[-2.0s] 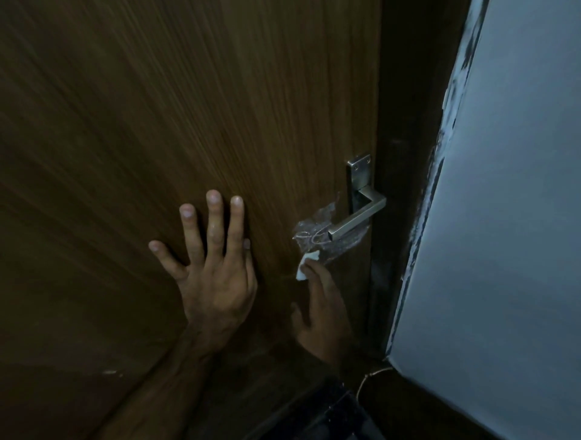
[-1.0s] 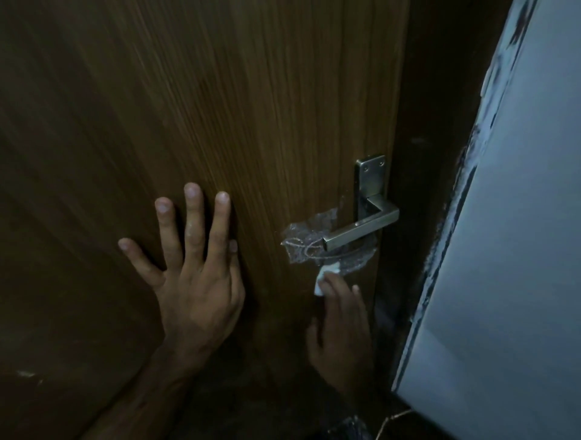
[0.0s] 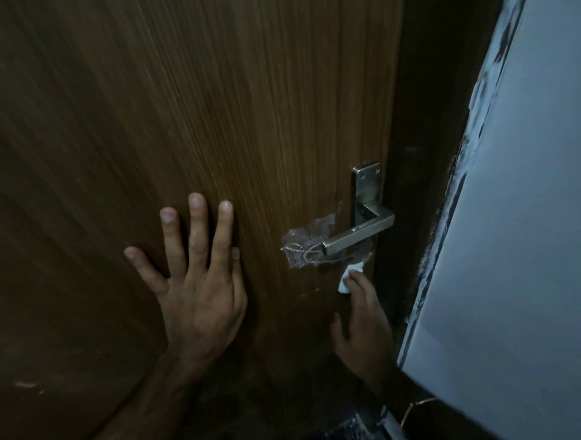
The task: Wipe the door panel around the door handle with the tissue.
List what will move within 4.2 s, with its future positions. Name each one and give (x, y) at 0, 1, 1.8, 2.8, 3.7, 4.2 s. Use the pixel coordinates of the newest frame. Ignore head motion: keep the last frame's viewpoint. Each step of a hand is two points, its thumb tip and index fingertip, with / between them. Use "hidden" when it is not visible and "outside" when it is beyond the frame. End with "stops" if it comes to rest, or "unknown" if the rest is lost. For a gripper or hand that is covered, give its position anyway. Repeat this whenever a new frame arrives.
white tissue: (350, 276) (327, 267) (291, 262) (332, 227) (336, 227) (289, 279)
right hand: (332, 314)/(345, 273) (307, 310)/(324, 267) (268, 311)/(289, 265) (291, 270)/(326, 232) (302, 269)/(331, 233) (263, 331)/(284, 285)

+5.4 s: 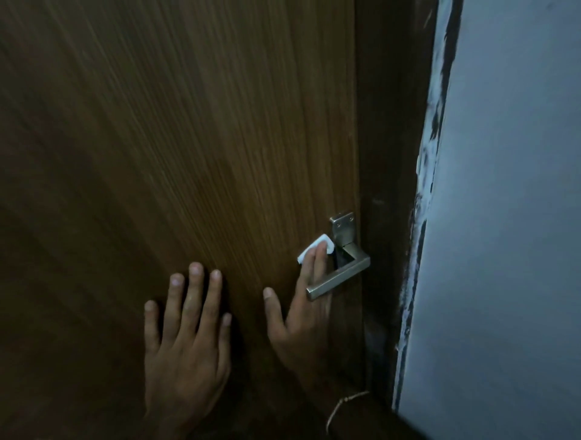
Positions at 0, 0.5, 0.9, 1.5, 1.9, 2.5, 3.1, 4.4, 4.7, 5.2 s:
white tissue: (315, 247) (319, 240) (349, 282) (356, 278) (350, 282) (327, 300) (370, 268) (355, 232) (331, 175) (332, 213)
left hand: (223, 316)/(206, 270) (220, 323)/(207, 275) (219, 322)/(205, 275) (217, 323)/(204, 275) (219, 322)/(204, 273) (215, 330)/(204, 279) (214, 332)/(206, 285) (218, 333)/(209, 283) (223, 315)/(215, 259) (227, 300)/(224, 246)
right hand: (272, 286)/(317, 250) (286, 278)/(321, 244) (321, 303)/(362, 267) (349, 285)/(366, 243) (351, 286)/(359, 266) (326, 298)/(332, 292) (361, 272)/(363, 257) (357, 235)/(362, 210) (345, 174)/(344, 148) (332, 219)/(336, 208)

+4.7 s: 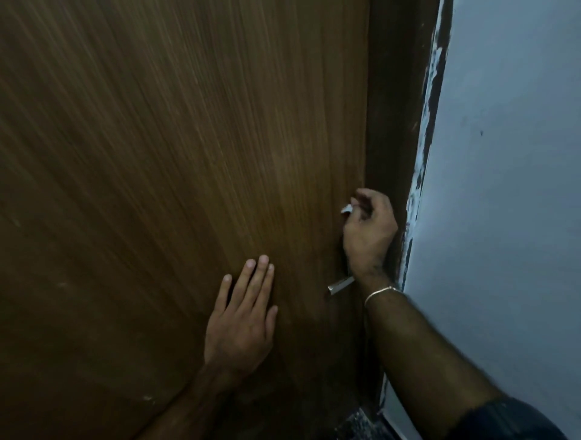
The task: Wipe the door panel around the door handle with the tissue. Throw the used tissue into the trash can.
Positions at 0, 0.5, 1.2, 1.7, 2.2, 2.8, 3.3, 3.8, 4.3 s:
white tissue: (348, 210) (346, 234) (322, 280) (304, 315) (333, 278) (306, 257) (315, 211) (417, 227) (514, 268)
left hand: (275, 308)/(266, 269) (279, 298)/(272, 260) (281, 296)/(273, 257) (281, 298)/(273, 259) (280, 297)/(272, 259) (291, 265)/(283, 233) (308, 213)/(298, 188) (384, 216)/(404, 218) (505, 256)/(516, 248)
right hand: (358, 210)/(357, 192) (346, 238)/(349, 230) (367, 248)/(357, 238) (314, 312)/(311, 306) (346, 280)/(340, 274) (312, 258)/(305, 255) (329, 206)/(322, 197) (420, 226)/(418, 224) (520, 270)/(551, 253)

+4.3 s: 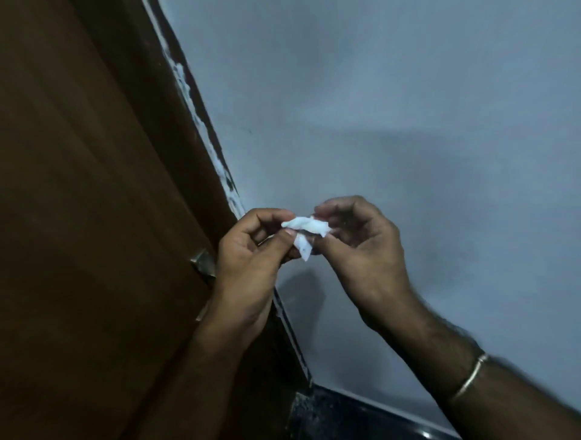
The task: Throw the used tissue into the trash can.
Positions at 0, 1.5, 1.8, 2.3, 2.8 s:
white tissue: (305, 232) hidden hidden outside outside
left hand: (295, 226)/(297, 218) outside outside outside outside
right hand: (308, 232)/(317, 212) outside outside outside outside

